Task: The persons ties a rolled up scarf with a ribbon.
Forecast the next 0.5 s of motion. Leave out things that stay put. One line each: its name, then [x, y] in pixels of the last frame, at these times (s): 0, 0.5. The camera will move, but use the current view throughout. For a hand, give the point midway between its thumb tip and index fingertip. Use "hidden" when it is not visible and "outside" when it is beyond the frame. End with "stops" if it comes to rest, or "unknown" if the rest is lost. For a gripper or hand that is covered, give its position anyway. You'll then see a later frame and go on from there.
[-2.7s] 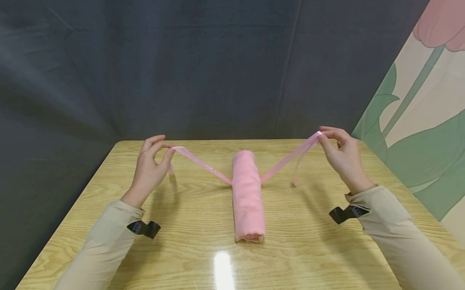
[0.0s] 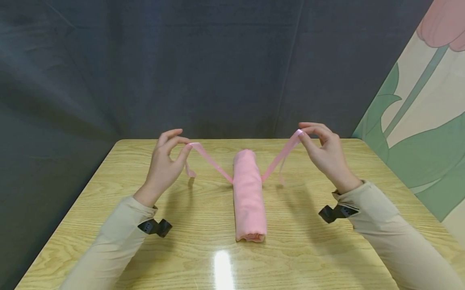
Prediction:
left hand: [197, 145] [206, 143]

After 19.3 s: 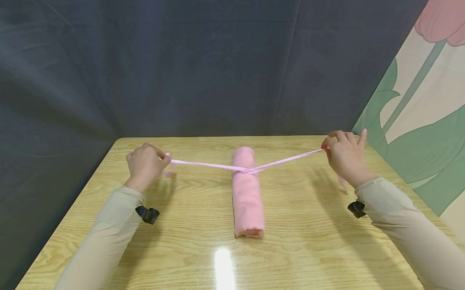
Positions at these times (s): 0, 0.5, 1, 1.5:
left hand: [172, 159] [170, 162] [166, 163] [165, 167]

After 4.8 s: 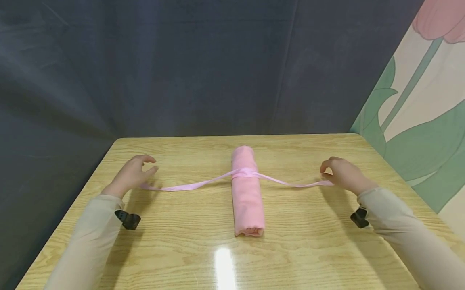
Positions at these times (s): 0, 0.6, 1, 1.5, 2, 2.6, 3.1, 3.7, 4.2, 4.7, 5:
left hand: [162, 165] [177, 179] [172, 185] [166, 189] [163, 191] [162, 182] [164, 176] [167, 171] [171, 168] [175, 163] [177, 162]
right hand: [327, 176] [326, 179] [329, 183] [332, 186] [334, 187] [333, 179] [330, 173] [327, 166] [322, 161] [317, 158] [315, 156]

